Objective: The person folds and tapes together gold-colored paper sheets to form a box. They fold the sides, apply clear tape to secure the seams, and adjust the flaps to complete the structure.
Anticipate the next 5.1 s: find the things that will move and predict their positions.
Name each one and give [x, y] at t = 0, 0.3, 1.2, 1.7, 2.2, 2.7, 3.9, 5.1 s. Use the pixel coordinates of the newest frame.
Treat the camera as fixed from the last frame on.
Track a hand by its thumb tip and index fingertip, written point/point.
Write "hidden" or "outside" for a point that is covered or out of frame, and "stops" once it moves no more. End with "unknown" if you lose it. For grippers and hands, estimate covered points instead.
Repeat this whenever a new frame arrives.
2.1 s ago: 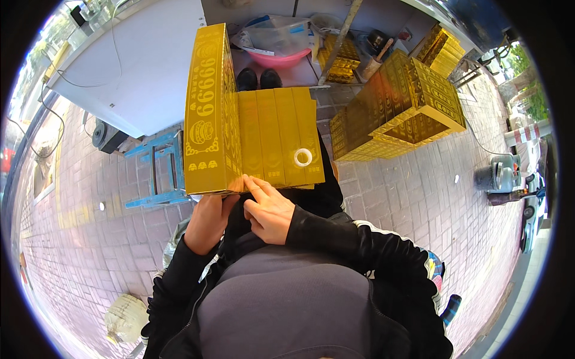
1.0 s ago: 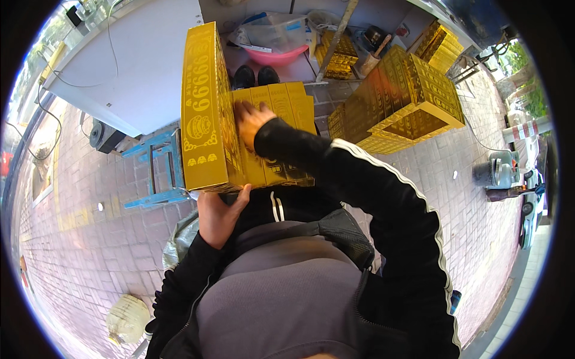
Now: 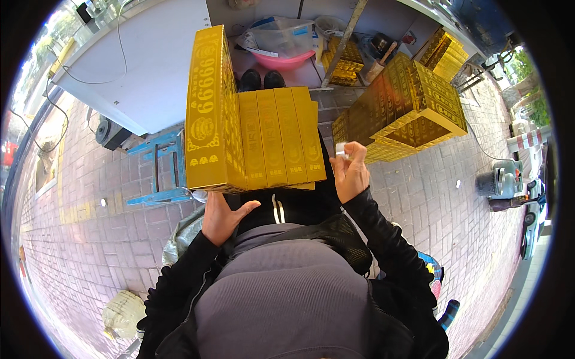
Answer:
L-shaped gold paper box section: [239, 133] [248, 145] [258, 142] [259, 141] [259, 141] [259, 141] [260, 135] [266, 139]
small roll of clear tape: [341, 150] [362, 162] [397, 130] [350, 216] [387, 292] [407, 337] [352, 208] [340, 223]
left hand: [254, 206]/[226, 174] [256, 236]/[196, 171] [238, 202]/[202, 156] [320, 224]/[321, 198] [294, 333]/[279, 340] outside [225, 144]/[235, 153] [250, 126]/[208, 117]
right hand: [335, 157]/[345, 148] [359, 167]/[370, 154] [417, 140]/[410, 124] [378, 205]/[360, 193] [340, 319]/[366, 312] outside [309, 195]/[321, 191] [304, 212]/[312, 210]

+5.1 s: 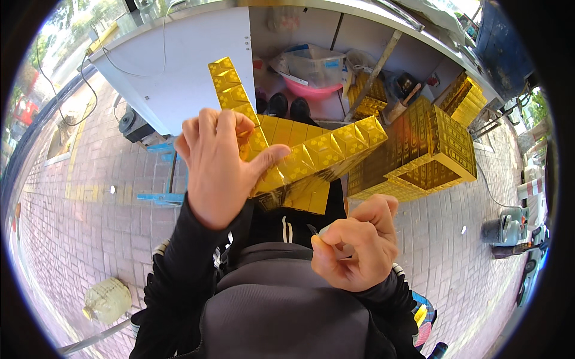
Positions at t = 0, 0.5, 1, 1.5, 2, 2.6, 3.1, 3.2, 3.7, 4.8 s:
small roll of clear tape: [346, 247] [364, 232] [343, 256] [387, 351] [399, 311] [316, 205] stops
left hand: [278, 149]/[240, 133] [289, 154]/[283, 136] [284, 280]/[277, 276] outside outside [279, 248]/[273, 237] [300, 264]/[287, 212] [289, 227]/[258, 151] [281, 187]/[290, 137] [293, 194]/[290, 140]
right hand: [315, 233]/[323, 231] [330, 223]/[342, 221] [325, 274]/[336, 252] outside [383, 302]/[391, 308] [314, 213]/[315, 196] [329, 237]/[330, 232] [329, 231]/[331, 226] [282, 222]/[286, 215] [284, 208]/[293, 204]

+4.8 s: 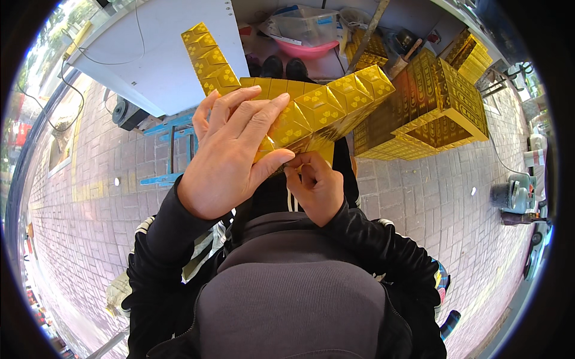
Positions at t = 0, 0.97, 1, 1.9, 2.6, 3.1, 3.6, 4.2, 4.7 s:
L-shaped gold paper box section: [287, 121] [292, 122] [291, 122] [288, 117] [258, 179] [248, 187] [243, 116] [261, 124] [285, 140]
flat gold paper panel: [280, 87] [280, 87] [280, 87] [280, 87] [280, 87] [289, 122] [294, 39] [361, 51] [356, 34]
small roll of clear tape: [323, 167] [323, 167] [323, 167] [324, 168] [373, 112] [388, 88] [400, 67] [448, 68] [456, 67]
left hand: [291, 157]/[281, 97] [288, 155]/[285, 100] [287, 155]/[284, 100] [283, 153]/[283, 96] [235, 228]/[244, 168] [231, 239]/[243, 191] [210, 140]/[208, 65] [246, 151]/[250, 83] [276, 177]/[292, 129]
right hand: [286, 173]/[296, 168] [270, 180]/[273, 172] [269, 182]/[271, 174] [329, 180]/[325, 166] [367, 116]/[384, 103] [324, 86]/[353, 82] [380, 57]/[394, 67] [425, 56]/[454, 64] [430, 52]/[465, 65]

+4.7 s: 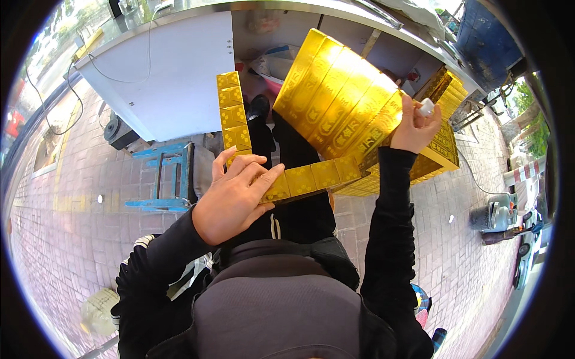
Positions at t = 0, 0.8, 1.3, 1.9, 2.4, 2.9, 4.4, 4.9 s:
L-shaped gold paper box section: [274, 175] [244, 154] [279, 167] [273, 169] [271, 129] stops
flat gold paper panel: [340, 101] [353, 94] [353, 102] [336, 115] [298, 137] [294, 166] [319, 157] [319, 157]
small roll of clear tape: [426, 108] hidden hidden hidden hidden [387, 176] [404, 333] [403, 335]
left hand: [265, 206]/[281, 166] [210, 195]/[205, 160] [254, 227]/[251, 191] [262, 225]/[253, 172] [244, 152]/[235, 124] [225, 140]/[241, 146] outside outside
right hand: [403, 97]/[435, 105] [422, 119]/[412, 112] [427, 124]/[414, 117] [417, 140]/[407, 133] [403, 167]/[395, 159] [390, 185]/[406, 161] outside outside

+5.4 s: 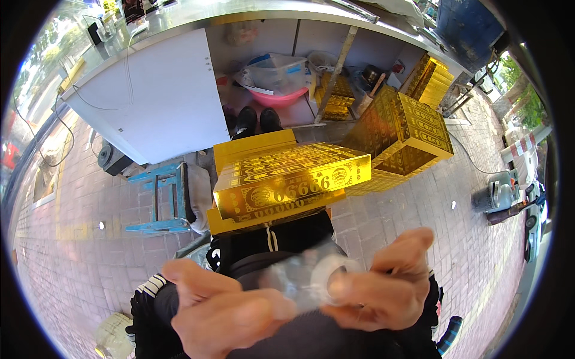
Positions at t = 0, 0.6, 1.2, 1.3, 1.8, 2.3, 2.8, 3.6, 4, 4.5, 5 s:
L-shaped gold paper box section: [255, 144] [255, 144] [255, 144] [255, 144] [255, 144] [255, 144] [255, 144] [285, 160] [298, 153] [307, 160] [308, 162]
flat gold paper panel: [292, 174] [292, 174] [292, 174] [292, 174] [292, 174] [292, 174] [292, 174] [208, 108] [242, 140] [246, 146] [248, 140]
small roll of clear tape: [336, 278] [398, 342] [349, 284] [344, 280] [404, 330] [451, 252] [423, 123] [417, 126] stops
right hand: [315, 301]/[340, 293] outside [331, 308]/[331, 305] [333, 297]/[341, 292] outside [456, 228]/[465, 213] [422, 122]/[431, 111] [315, 177]/[308, 127] [285, 198]/[264, 160] [276, 222]/[239, 163] [274, 226]/[244, 182]

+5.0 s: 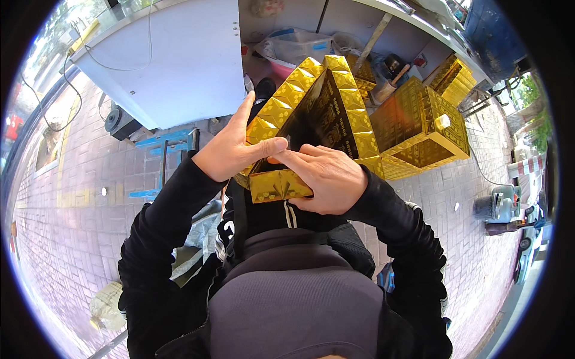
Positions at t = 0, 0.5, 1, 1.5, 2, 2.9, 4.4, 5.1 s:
L-shaped gold paper box section: [337, 139] [344, 133] [343, 129] [334, 125] [331, 123] [327, 127] [323, 119] [324, 117]
flat gold paper panel: [283, 108] [250, 104] [241, 109] [243, 106] [240, 106] [238, 104] [235, 106] [248, 102]
left hand: [285, 142]/[249, 94] [249, 150]/[225, 102] [278, 178]/[248, 103] [273, 187]/[261, 109] [274, 188]/[259, 109] [273, 183]/[246, 104] [265, 181]/[248, 102] [277, 174]/[256, 102]
right hand: [299, 202]/[273, 152] [296, 188]/[296, 152] [303, 180]/[299, 139] [298, 176]/[294, 140] [299, 179]/[298, 143] [305, 134]/[291, 123] [295, 173]/[299, 118] [305, 168]/[311, 121]

